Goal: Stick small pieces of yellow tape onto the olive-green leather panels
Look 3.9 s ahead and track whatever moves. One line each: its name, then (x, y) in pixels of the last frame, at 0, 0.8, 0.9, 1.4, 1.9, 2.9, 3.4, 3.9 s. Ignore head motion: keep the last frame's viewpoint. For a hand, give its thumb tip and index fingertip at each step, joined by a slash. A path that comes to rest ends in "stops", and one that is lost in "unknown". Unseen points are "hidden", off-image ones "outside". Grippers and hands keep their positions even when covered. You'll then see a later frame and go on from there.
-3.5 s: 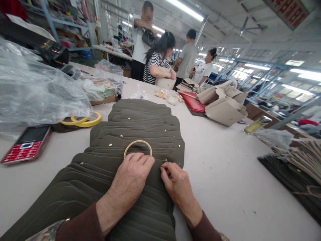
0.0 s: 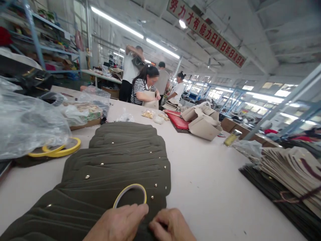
yellow tape roll: hidden (131, 200) (132, 200) (127, 197) (124, 184) (136, 196) (134, 201) (131, 192)
small yellow tape piece: hidden hidden (150, 207) (153, 196) (152, 197) (151, 219) stops
right hand: (155, 221)/(152, 230) (153, 212)/(150, 218) (152, 209)/(151, 215) (154, 196)/(153, 200) (157, 196)/(157, 197) (156, 210)/(152, 207) (156, 213)/(152, 217) (163, 201)/(163, 204)

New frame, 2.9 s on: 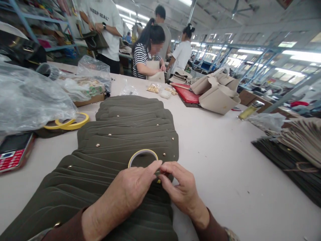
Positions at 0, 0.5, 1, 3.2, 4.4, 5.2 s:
small yellow tape piece: hidden hidden (170, 170) hidden (158, 188) (158, 188)
left hand: (152, 178)/(160, 164) (153, 178)/(154, 184) (150, 174)/(153, 176) (145, 182)/(151, 188) (153, 179)/(153, 188) (144, 178)/(150, 180)
right hand: (164, 175)/(159, 173) (163, 177)/(160, 180) (170, 168)/(170, 170) (166, 180)/(163, 182) (163, 179)/(160, 183) (165, 164)/(164, 169)

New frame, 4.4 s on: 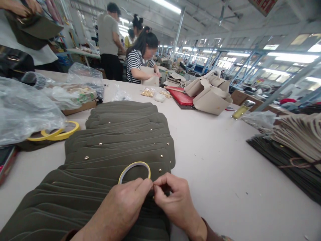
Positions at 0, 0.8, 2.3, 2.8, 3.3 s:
yellow tape roll: (134, 176) (132, 174) (142, 168) (143, 172) (144, 175)
left hand: (146, 189)/(146, 199) (138, 187)/(145, 190) (150, 182)/(158, 169) unknown
right hand: (157, 188)/(154, 192) (160, 171)/(159, 176) (162, 179)/(157, 176) unknown

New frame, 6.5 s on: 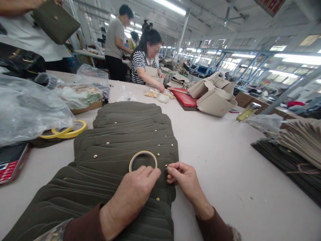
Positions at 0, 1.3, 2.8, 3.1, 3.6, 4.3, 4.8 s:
yellow tape roll: (143, 165) (133, 156) (138, 162) (140, 168) (140, 169) (138, 166) (140, 165)
small yellow tape piece: (167, 166) (163, 173) (164, 185) hidden hidden hidden hidden
small yellow tape piece: hidden hidden (163, 165) (164, 176) (159, 176) hidden hidden
left hand: (153, 179)/(157, 184) (143, 165)/(147, 169) (147, 174)/(150, 176) (145, 182)/(152, 185) (144, 183)/(152, 184) (144, 180)/(150, 184) (150, 178)/(159, 163)
right hand: (167, 167)/(167, 170) (167, 174)/(165, 178) (164, 165)/(163, 167) (165, 173)/(165, 176) (162, 178)/(158, 179) (162, 179)/(161, 184) (165, 178)/(161, 173)

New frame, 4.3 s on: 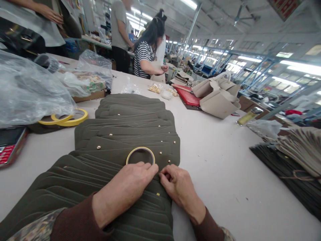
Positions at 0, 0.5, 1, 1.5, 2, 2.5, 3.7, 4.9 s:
yellow tape roll: (140, 161) (143, 160) (143, 160) (136, 147) (133, 146) (134, 146) (143, 152) (150, 162)
small yellow tape piece: hidden hidden (162, 170) (162, 159) (161, 158) (163, 176) stops
left hand: (146, 174)/(151, 179) (153, 173)/(163, 159) (152, 172)/(154, 179) (148, 157)/(149, 158) (144, 155)/(147, 156) (146, 154)/(147, 156) (154, 163)/(155, 165) (159, 176)/(167, 165)
right hand: (163, 175)/(162, 180) (168, 174)/(164, 169) (165, 173)/(161, 177) (163, 159)/(161, 161) (166, 159)/(165, 158) (167, 156)/(166, 152) (174, 179)/(169, 168) (169, 175)/(165, 171)

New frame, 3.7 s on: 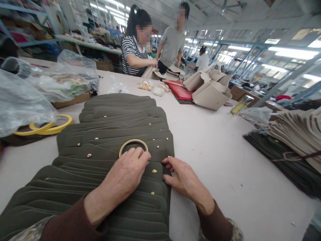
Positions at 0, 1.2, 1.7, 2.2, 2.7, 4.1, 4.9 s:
yellow tape roll: (133, 153) (140, 162) (138, 162) (140, 164) (137, 159) (138, 156) (143, 165)
small yellow tape piece: hidden hidden hidden (164, 170) (165, 179) hidden hidden
left hand: (145, 162)/(147, 164) (150, 175)/(157, 163) (149, 173)/(151, 176) (151, 174)/(153, 179) (145, 172)/(149, 175) (146, 171)/(153, 168) (152, 175)/(153, 182)
right hand: (168, 176)/(162, 166) (161, 174)/(155, 170) (161, 171)/(157, 175) (164, 169)/(165, 171) (167, 178)/(165, 182) (169, 185)/(164, 187) (164, 175)/(159, 179)

